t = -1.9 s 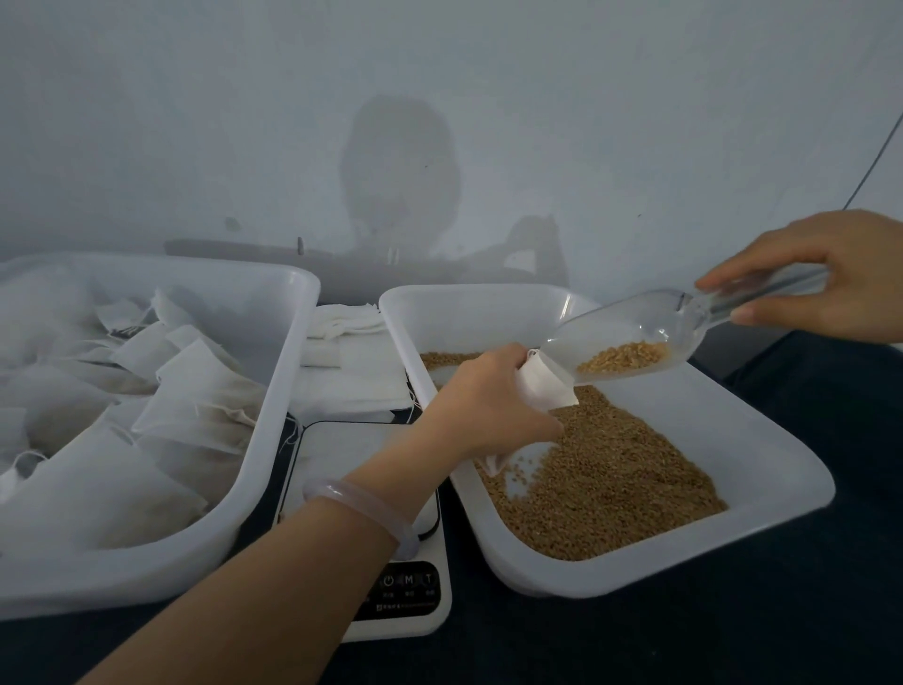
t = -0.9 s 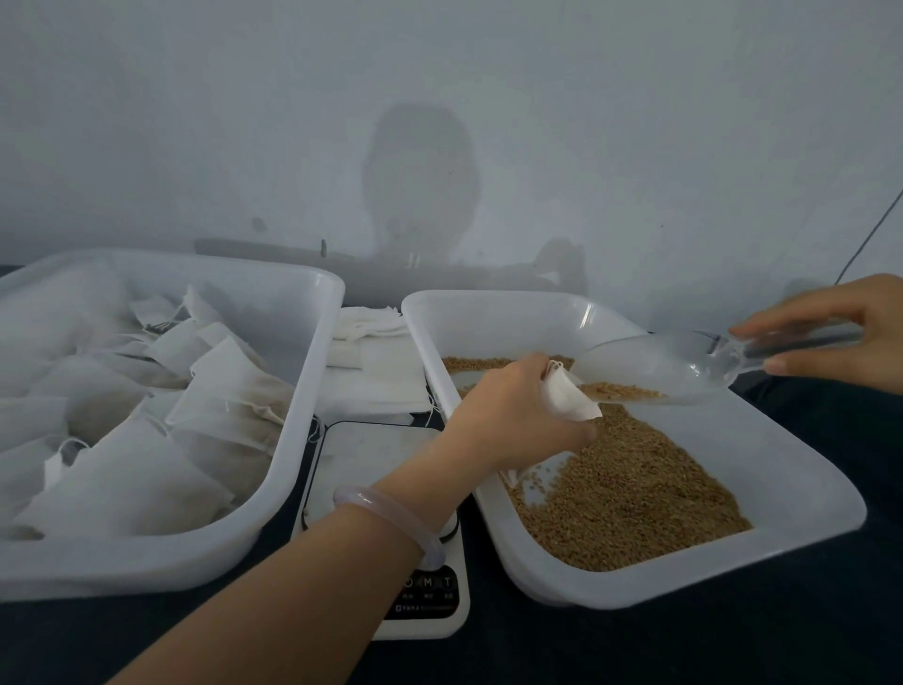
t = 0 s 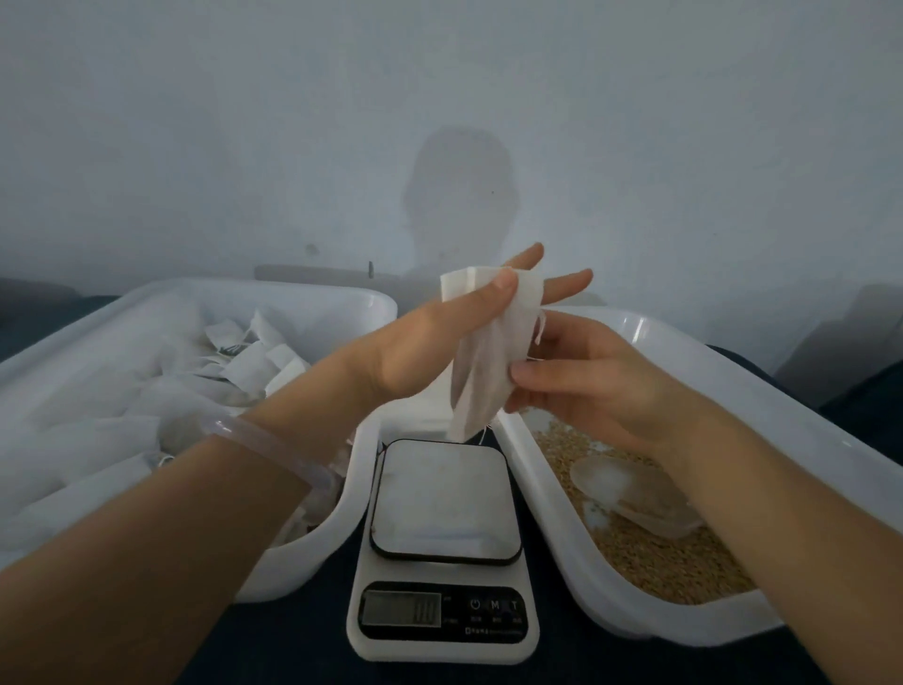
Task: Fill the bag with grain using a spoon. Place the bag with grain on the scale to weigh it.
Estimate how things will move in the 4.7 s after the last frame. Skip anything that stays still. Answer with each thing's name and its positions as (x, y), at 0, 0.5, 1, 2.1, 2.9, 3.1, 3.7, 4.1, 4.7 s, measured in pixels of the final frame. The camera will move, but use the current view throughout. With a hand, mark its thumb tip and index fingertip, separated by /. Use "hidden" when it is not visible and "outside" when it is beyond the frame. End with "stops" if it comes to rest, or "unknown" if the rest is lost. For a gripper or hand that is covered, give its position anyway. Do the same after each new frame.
clear plastic scoop: (642, 494) (642, 494) (642, 494) (642, 494) (642, 494) (642, 494) (659, 497) (749, 407) (749, 336)
white drawstring filter bag: (490, 346) (457, 398) (441, 445) (443, 443) (483, 391) (475, 378) (473, 362) (575, 346) (586, 384)
left hand: (512, 279)/(571, 268) (452, 397)/(443, 395) (420, 434)/(434, 424) (438, 458)/(438, 423) (474, 459)/(487, 410) (461, 438)/(468, 413) (477, 438)/(474, 405) (577, 398)/(570, 352) (578, 422)/(565, 399)
right hand: (504, 381)/(481, 360) (466, 410)/(462, 392) (447, 452)/(476, 446) (439, 470)/(443, 386) (511, 332)/(522, 403) (555, 313)/(536, 327) (720, 547)/(690, 494) (816, 426)/(787, 393) (804, 309)/(764, 282)

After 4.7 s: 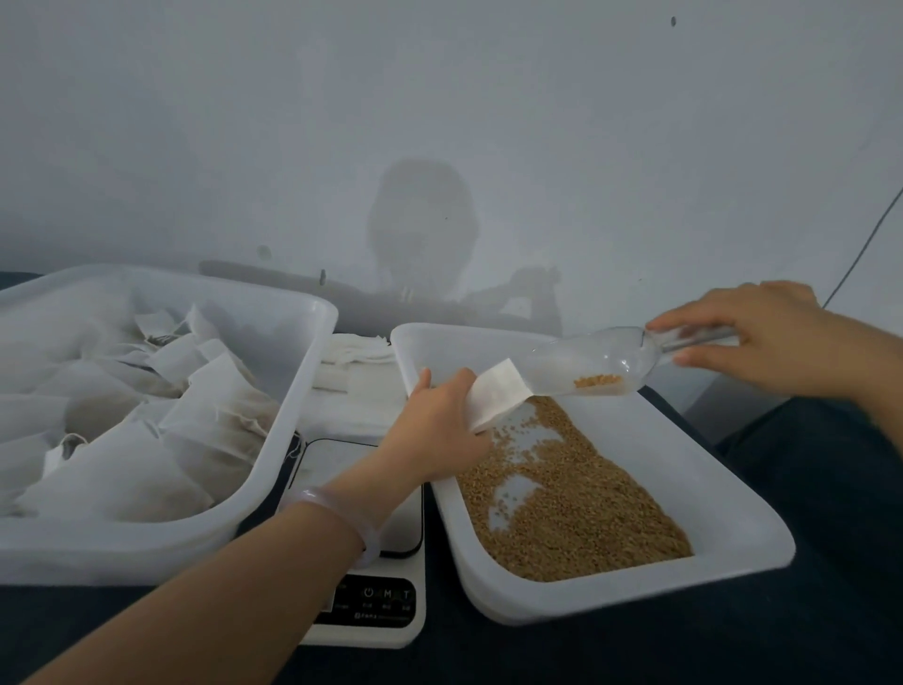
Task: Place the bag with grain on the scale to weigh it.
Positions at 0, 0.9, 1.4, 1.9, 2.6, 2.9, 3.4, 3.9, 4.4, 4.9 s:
clear plastic scoop: (615, 360) (613, 346) (551, 518) (493, 489) stops
white drawstring filter bag: (494, 395) (494, 398) (433, 337) (366, 373) (361, 439) (360, 441) (357, 440) (358, 439) (347, 439) (290, 293)
left hand: (484, 430)/(474, 407) (489, 432)/(474, 404) (455, 382)/(460, 347) (380, 428)/(396, 399) (358, 450)/(361, 422) (355, 445)/(359, 421) (353, 447)/(366, 415) (354, 446)/(366, 414) (352, 413)/(340, 420) (291, 291)/(265, 298)
right hand: (666, 344)/(639, 319) (669, 335)/(648, 311) (602, 559)/(578, 521) (370, 382)/(377, 351) (341, 466)/(362, 409) (345, 460)/(363, 405) (344, 463)/(361, 406) (343, 462)/(360, 403) (361, 454)/(366, 444) (393, 367)/(399, 338)

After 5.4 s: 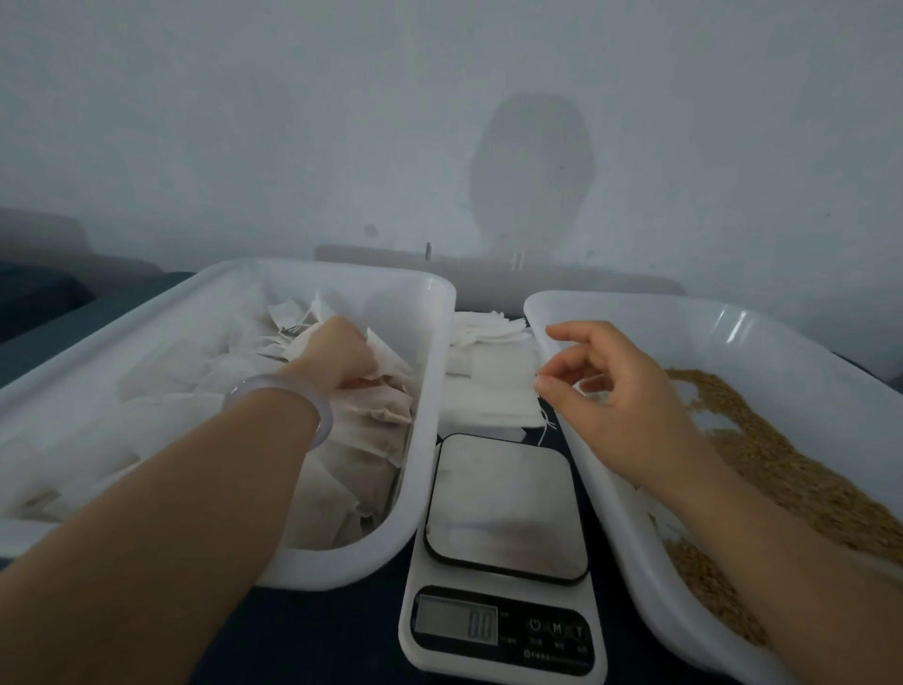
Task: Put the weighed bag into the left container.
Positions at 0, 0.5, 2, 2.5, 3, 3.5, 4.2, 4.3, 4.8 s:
white drawstring filter bag: (494, 384) (494, 384) (523, 335) (525, 325) (524, 319) (529, 323) (509, 340) (512, 342) (505, 359)
left hand: (365, 361)/(362, 358) (452, 347)/(436, 329) (521, 358)/(504, 332) (496, 327)/(481, 325) (493, 310)/(493, 319) (497, 315)/(489, 333) (560, 389)/(551, 310) (556, 405)/(551, 317) (543, 434)/(562, 331)
right hand: (533, 377)/(540, 336) (532, 382)/(522, 357) (558, 306)/(529, 327) (568, 316)/(563, 329) (543, 351)/(555, 342) (541, 356)/(542, 329) (522, 360)/(517, 361) (522, 360)/(519, 356) (521, 366)/(528, 377)

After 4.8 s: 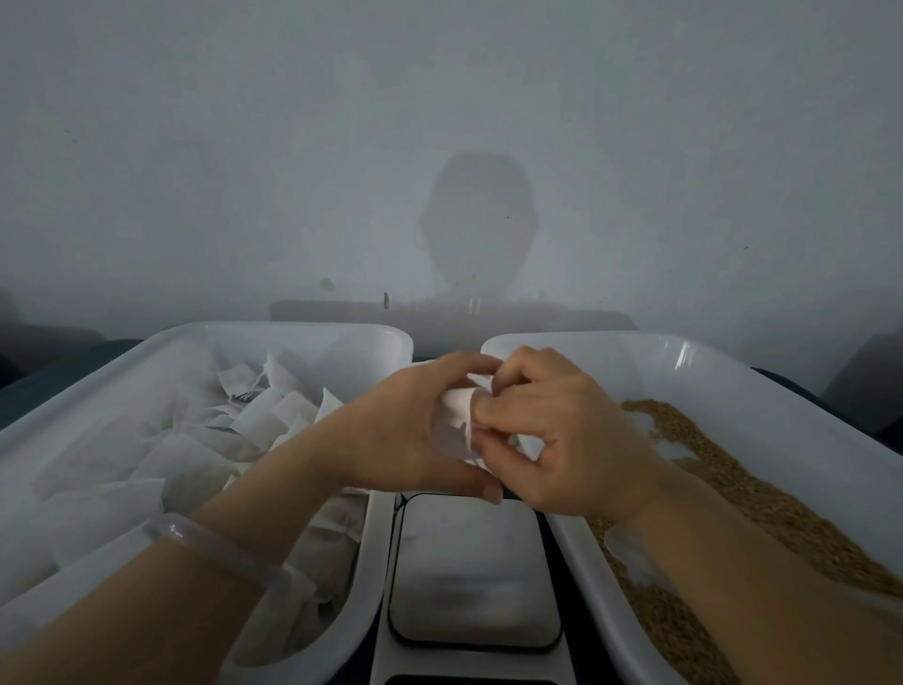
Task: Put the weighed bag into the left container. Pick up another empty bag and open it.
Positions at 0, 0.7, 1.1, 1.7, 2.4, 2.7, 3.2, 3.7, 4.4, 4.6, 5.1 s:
clear plastic scoop: (638, 558) (638, 558) (691, 596) (701, 626) outside outside outside outside (875, 473) (845, 447) (890, 575)
white drawstring filter bag: (456, 421) (473, 406) (480, 416) (490, 428) (652, 430) (671, 450) (693, 460) (692, 472) (666, 475) (662, 475) (655, 467)
left hand: (501, 493)/(511, 386) (523, 411)/(520, 412) (502, 391)/(504, 443) (526, 399)/(526, 408) (685, 461)/(652, 412) (715, 483)/(669, 425) (751, 508)/(694, 417) (744, 513)/(705, 425) (719, 503)/(690, 410) (717, 493)/(681, 391) (682, 454)/(657, 366)
right hand: (473, 426)/(481, 435) (716, 552)/(706, 518) (784, 633)/(767, 586) (790, 643)/(754, 586) outside/(867, 423) outside/(855, 428) outside/(843, 433) outside/(834, 440) (810, 416)/(793, 393) (800, 385)/(772, 363) (872, 542)/(838, 499)

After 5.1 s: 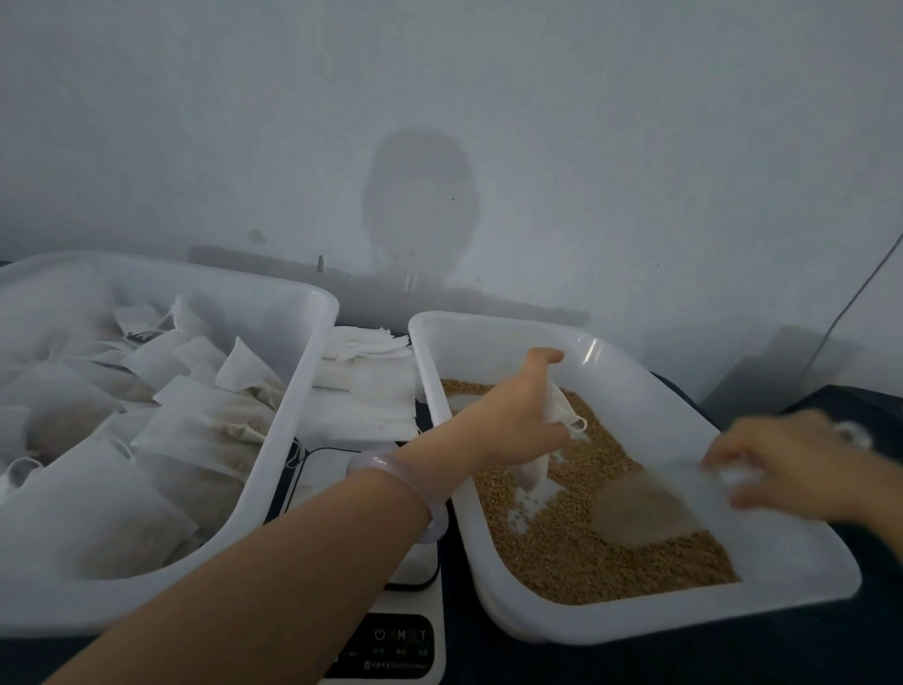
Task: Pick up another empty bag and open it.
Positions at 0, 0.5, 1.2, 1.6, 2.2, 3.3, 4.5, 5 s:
clear plastic scoop: (670, 501) (673, 458) (631, 412) (611, 404) (677, 389) (647, 418) (641, 487) (585, 525)
white drawstring filter bag: (543, 438) (543, 438) (539, 468) (529, 467) (535, 441) (521, 475) (521, 467) (524, 476)
left hand: (566, 427)/(558, 350) (567, 428)/(555, 346) (583, 469)/(572, 388) (566, 474)/(558, 399) (568, 421)/(559, 373) (562, 470)/(566, 417) (564, 449)/(566, 409) (575, 446)/(568, 435)
right hand: (699, 509)/(680, 473) (736, 501)/(698, 452) (670, 419)/(646, 381) (625, 385)/(596, 359) (713, 408)/(689, 373) (709, 439)/(682, 399) (687, 520)/(679, 492) (546, 487)/(556, 454)

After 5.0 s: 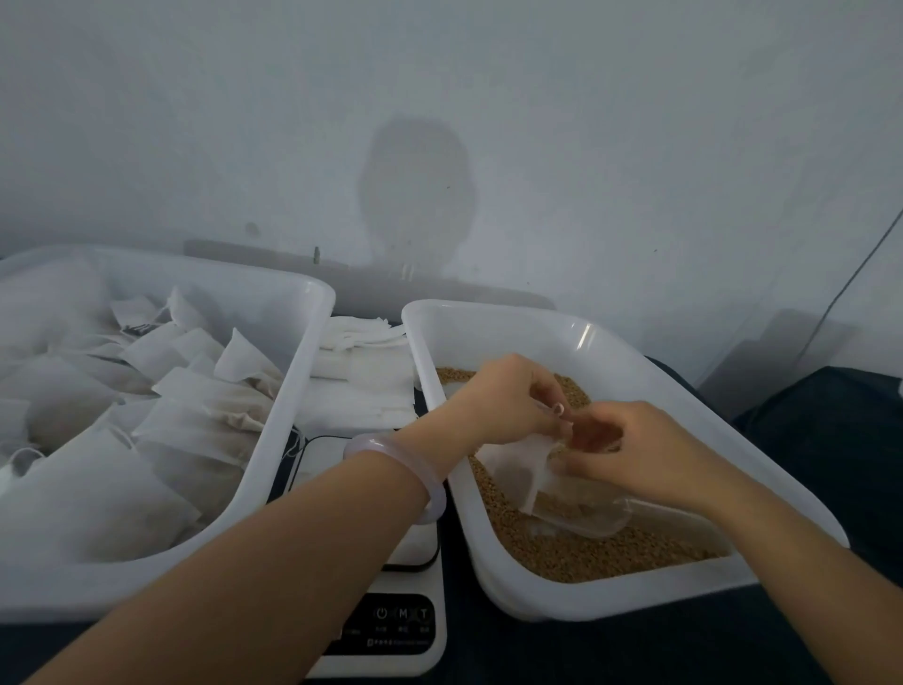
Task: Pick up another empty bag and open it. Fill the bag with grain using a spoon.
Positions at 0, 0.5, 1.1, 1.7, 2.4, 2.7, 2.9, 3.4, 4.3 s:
white drawstring filter bag: (522, 459) (539, 448) (544, 435) (415, 385) (369, 465) (366, 464) (369, 460) (366, 459) (369, 450)
left hand: (572, 429)/(565, 418) (583, 439)/(566, 389) (530, 415)/(542, 402) (408, 403)/(393, 379) (360, 476)/(370, 453) (360, 480)/(365, 453) (361, 473)/(374, 437) (365, 468)/(387, 436) (378, 441)/(356, 438)
right hand: (543, 468)/(553, 437) (561, 435)/(550, 409) (569, 405)/(572, 416) (417, 373)/(441, 377) (350, 465)/(367, 468) (350, 465)/(359, 459) (363, 464)/(377, 435) (355, 475)/(359, 403) (366, 452)/(371, 413)

